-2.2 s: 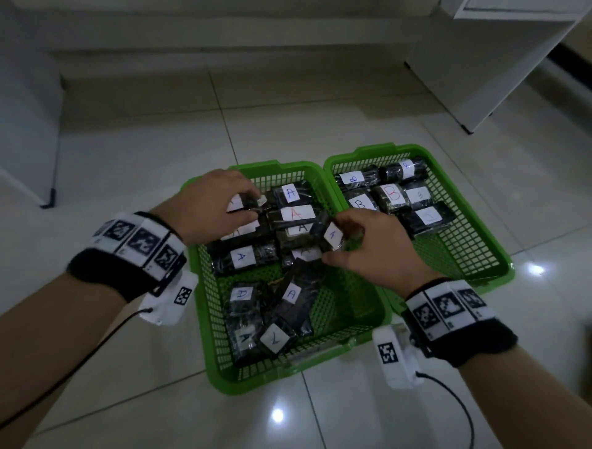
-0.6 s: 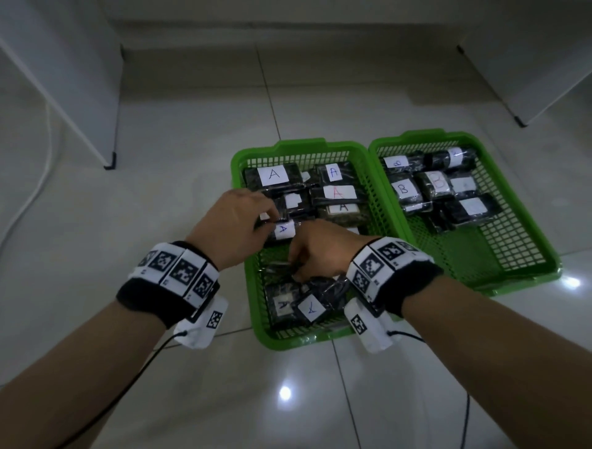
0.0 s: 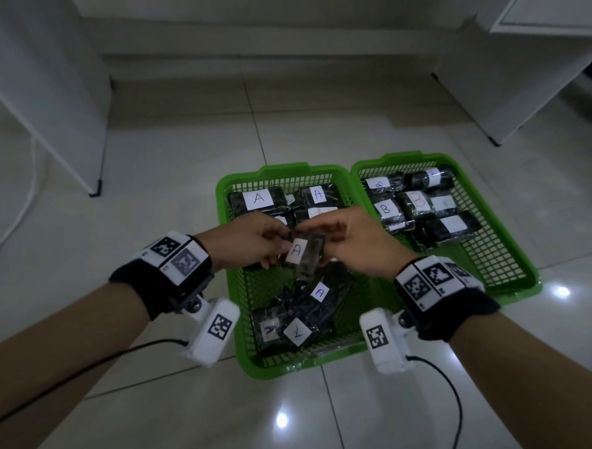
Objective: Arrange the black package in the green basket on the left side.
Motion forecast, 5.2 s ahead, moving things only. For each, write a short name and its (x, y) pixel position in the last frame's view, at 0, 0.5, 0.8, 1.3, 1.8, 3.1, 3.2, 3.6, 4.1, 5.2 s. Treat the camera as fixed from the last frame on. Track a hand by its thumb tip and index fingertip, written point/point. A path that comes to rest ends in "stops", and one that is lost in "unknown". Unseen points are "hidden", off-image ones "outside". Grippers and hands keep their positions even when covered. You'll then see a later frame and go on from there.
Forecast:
small black package with blue A label: (303, 252) (319, 199) (299, 197) (299, 194) (312, 198) (300, 197) (301, 196) (305, 193) (299, 195) (299, 195)
large flat black package labelled A: (324, 291) (324, 291) (324, 291) (324, 291) (324, 291) (324, 291) (324, 291) (324, 291) (323, 291) (287, 214)
left hand: (290, 245)/(296, 248) (275, 234)/(266, 230) (255, 239)/(255, 238) (253, 220)/(253, 225) (307, 222)/(306, 187) (297, 224)/(315, 200) (297, 225)/(315, 200) (298, 213)/(310, 201) (307, 306)/(298, 296) (282, 238)/(285, 197)
right hand: (320, 253)/(300, 231) (311, 220)/(313, 190) (302, 212)/(295, 193) (308, 213)/(305, 195) (328, 206)/(329, 189) (315, 198)/(341, 198) (319, 200)/(341, 201) (365, 185)/(358, 187) (329, 298)/(339, 275) (319, 215)/(313, 193)

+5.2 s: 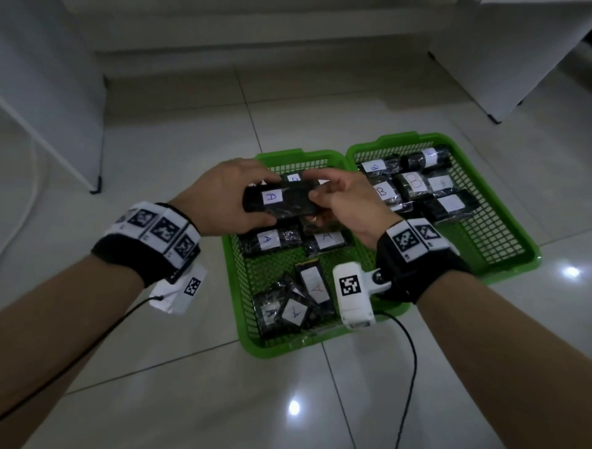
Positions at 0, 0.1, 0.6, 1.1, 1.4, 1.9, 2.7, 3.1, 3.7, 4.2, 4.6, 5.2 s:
large flat black package labelled A: (281, 199) (284, 203) (254, 182) (248, 189) (252, 191) (248, 188) (244, 188) (243, 189) (243, 191) (241, 193) (240, 204) (234, 193)
flat black package with red A label: (314, 284) (314, 284) (314, 287) (304, 284) (285, 259) (268, 265) (281, 252) (263, 268) (266, 265) (262, 264) stops
small square black package labelled A: (294, 312) (294, 312) (294, 312) (294, 312) (294, 312) (294, 312) (294, 312) (294, 312) (294, 312) (294, 312) (298, 310) (274, 315)
left hand: (277, 222)/(279, 183) (279, 231)/(284, 191) (258, 206)/(247, 178) (252, 209)/(240, 184) (256, 209)/(243, 184) (253, 205)/(241, 182) (251, 203)/(238, 184) (252, 203)/(236, 183) (254, 207)/(237, 184) (255, 210)/(238, 185) (257, 225)/(247, 194) (252, 213)/(240, 186)
right hand: (313, 199)/(307, 178) (312, 204)/(310, 186) (300, 271)/(321, 269) (297, 280)/(306, 271) (298, 247)/(273, 242) (284, 257)/(264, 247) (303, 249)/(306, 232) (280, 266)/(295, 268) (293, 266)/(298, 265) (298, 267)/(306, 267) (304, 297)/(305, 291) (317, 276)/(310, 270)

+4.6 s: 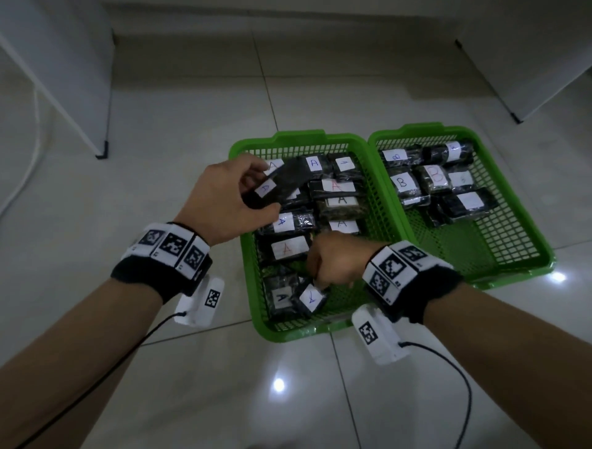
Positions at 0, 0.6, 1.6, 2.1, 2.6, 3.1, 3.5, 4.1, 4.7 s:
large flat black package labelled A: (278, 182) (268, 170) (266, 171) (301, 215) (300, 229) (288, 225) stops
small square black package labelled A: (311, 297) (286, 301) (286, 301) (286, 301) (286, 301) (279, 302) (316, 225) (323, 198) (327, 186)
small black package in clear wrap labelled A: (281, 296) (281, 296) (281, 296) (281, 296) (281, 296) (281, 296) (295, 218) (277, 198) (286, 177)
slim black package labelled A: hidden (323, 251) (286, 239) hidden hidden hidden hidden hidden hidden
left hand: (280, 207)/(269, 173) (272, 194)/(261, 164) (273, 197)/(262, 169) (293, 243)/(294, 212) (288, 263)/(289, 217) (257, 190)/(267, 190) (291, 212)/(296, 205) (269, 191)/(277, 175) (280, 189)/(271, 185)
right hand: (317, 284)/(317, 278) (334, 265)/(325, 258) (310, 246)/(304, 233) (346, 245)/(342, 240) (302, 288)/(320, 289) (282, 295)/(291, 288) (320, 223)/(316, 216) (332, 202)/(328, 185) (285, 187)/(311, 183)

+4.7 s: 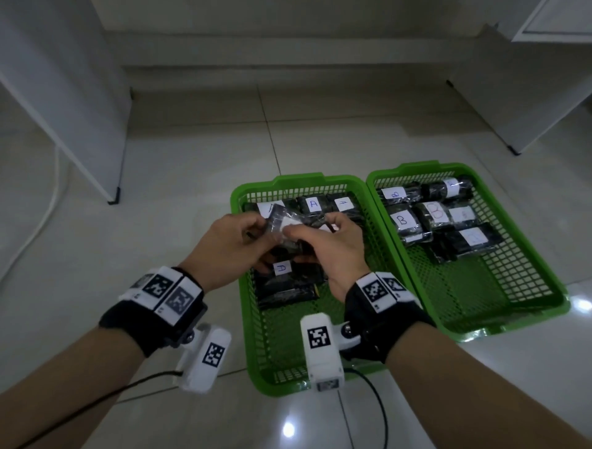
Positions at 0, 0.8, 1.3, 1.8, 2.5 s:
small square black package labelled A: (326, 229) (340, 225) (306, 239) (298, 238) (299, 238)
small black package in clear wrap labelled A: (284, 223) (267, 243) stops
left hand: (279, 234)/(271, 230) (277, 254)/(275, 224) (280, 254)/(278, 218) (279, 255)/(278, 218) (252, 238)/(264, 219)
right hand: (284, 231)/(310, 225) (334, 215)/(333, 230) (305, 245)/(314, 238) (301, 236)/(306, 237) (376, 255)/(396, 239)

